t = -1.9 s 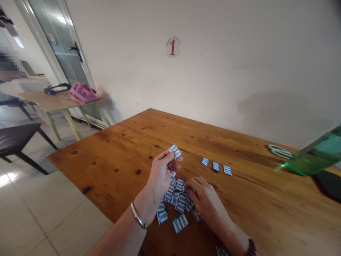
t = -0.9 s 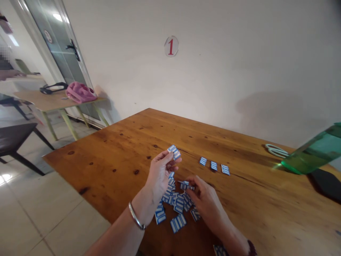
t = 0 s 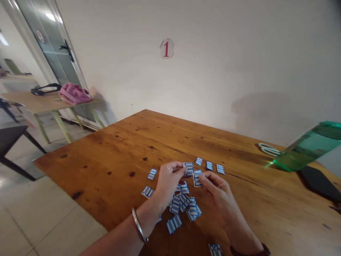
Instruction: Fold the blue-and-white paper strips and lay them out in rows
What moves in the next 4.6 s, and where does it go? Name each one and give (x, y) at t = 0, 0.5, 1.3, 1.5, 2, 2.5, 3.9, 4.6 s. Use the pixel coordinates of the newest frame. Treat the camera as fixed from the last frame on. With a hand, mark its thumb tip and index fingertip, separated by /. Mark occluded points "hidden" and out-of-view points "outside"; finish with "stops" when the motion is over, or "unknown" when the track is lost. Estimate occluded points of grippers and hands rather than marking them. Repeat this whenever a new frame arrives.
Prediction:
stack of folded blue-and-white paper strips: (188, 169) (194, 176) (196, 177) (196, 177) (180, 160) (179, 159) (181, 161) (194, 178)
folded blue-and-white paper strip: hidden hidden hidden hidden (184, 187) (187, 187) (190, 183) (197, 178)
left hand: (189, 170)/(190, 170) (194, 175)/(196, 177) (198, 177)/(198, 178) (198, 177)/(199, 178) (181, 161)/(179, 160) (179, 159)/(177, 158) (182, 161)/(180, 161) (196, 177)/(197, 179)
right hand: (199, 175)/(200, 182) (200, 174)/(203, 180) (199, 175)/(202, 181) (199, 175)/(202, 181) (196, 183)/(183, 177) (194, 184)/(187, 180) (193, 177)/(196, 182) (198, 175)/(198, 176)

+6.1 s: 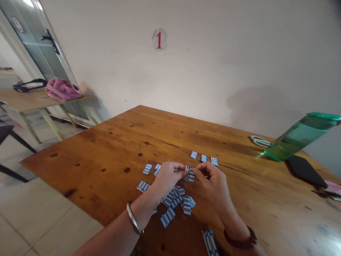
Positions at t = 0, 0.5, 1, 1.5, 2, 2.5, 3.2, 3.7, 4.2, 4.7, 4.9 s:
left hand: (192, 174)/(193, 174) (198, 175)/(195, 175) (195, 171)/(188, 172) (192, 171)/(189, 174) (189, 171)/(188, 173) (179, 169)/(184, 162) (181, 184)/(189, 162) (179, 180)/(185, 159) (185, 164)/(188, 172) (187, 171)/(188, 177) (186, 171)/(188, 178)
right hand: (193, 168)/(196, 174) (194, 167)/(196, 173) (196, 164)/(195, 171) (191, 168)/(192, 174) (189, 170)/(189, 175) (191, 176)/(188, 179) (191, 175)/(187, 179) (191, 175)/(188, 180) (189, 173)/(191, 178) (188, 175)/(190, 182) (188, 175)/(190, 181)

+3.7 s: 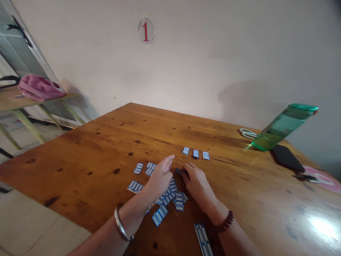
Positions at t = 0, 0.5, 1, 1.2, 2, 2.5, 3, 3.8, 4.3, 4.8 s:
left hand: (171, 177)/(177, 156) (176, 161)/(179, 169) (179, 168)/(180, 174) (178, 168)/(180, 174) (174, 171)/(178, 173) (169, 175)/(174, 160) (170, 174)/(176, 162) (178, 172)/(181, 173) (176, 171)/(180, 171) (169, 175)/(176, 160)

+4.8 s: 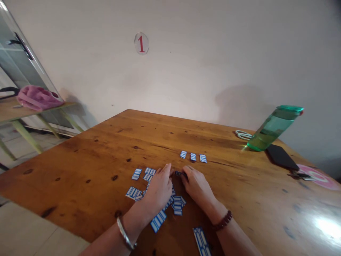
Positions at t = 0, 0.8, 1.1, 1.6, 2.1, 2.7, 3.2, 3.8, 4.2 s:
stack of folded blue-and-white paper strips: (177, 174) (177, 172) (176, 174) (176, 175) (184, 172) (183, 166) (182, 162) stops
left hand: (167, 179)/(174, 165) (178, 173)/(177, 173) (174, 173)/(175, 175) (173, 174)/(176, 176) (164, 165)/(168, 160) (162, 163)/(166, 161) (162, 163)/(167, 161) (163, 165)/(169, 163) (163, 163)/(169, 164)
right hand: (183, 175)/(181, 177) (176, 173)/(179, 178) (177, 172)/(179, 176) (179, 173)/(181, 179) (184, 170)/(186, 174) unknown

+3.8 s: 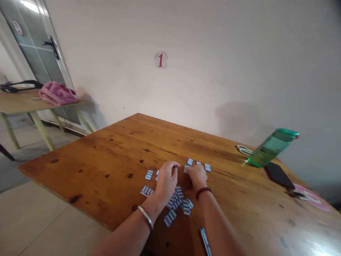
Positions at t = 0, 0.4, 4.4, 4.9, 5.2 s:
left hand: (174, 168)/(180, 168) (175, 167)/(180, 168) (135, 193)/(137, 193) (133, 192)/(136, 191) (137, 196)/(140, 192)

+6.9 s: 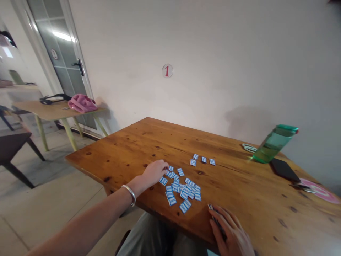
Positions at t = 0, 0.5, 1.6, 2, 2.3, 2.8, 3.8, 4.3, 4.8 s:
folded blue-and-white paper strip: (170, 169) (170, 168) (164, 164) (161, 175) (159, 173) (161, 174) (170, 181) (157, 175) (158, 175)
folded blue-and-white paper strip: (181, 172) (181, 172) (181, 172) (179, 172) (179, 172) (181, 171) (171, 182) hidden hidden
left hand: (166, 170)/(168, 172) (169, 169)/(172, 168) (165, 165)/(168, 168) (164, 173)/(163, 175) (164, 174)/(163, 174) (165, 175)/(165, 176) (174, 181)/(176, 184) (161, 174)/(163, 178) (162, 174)/(161, 178)
right hand: (212, 221)/(208, 211) (212, 221)/(209, 212) (210, 191)/(206, 184) (181, 170)/(182, 171) (182, 170)/(182, 169) (182, 170)/(182, 171) (173, 179)/(173, 181) (172, 166)/(168, 168) (163, 168)/(161, 168)

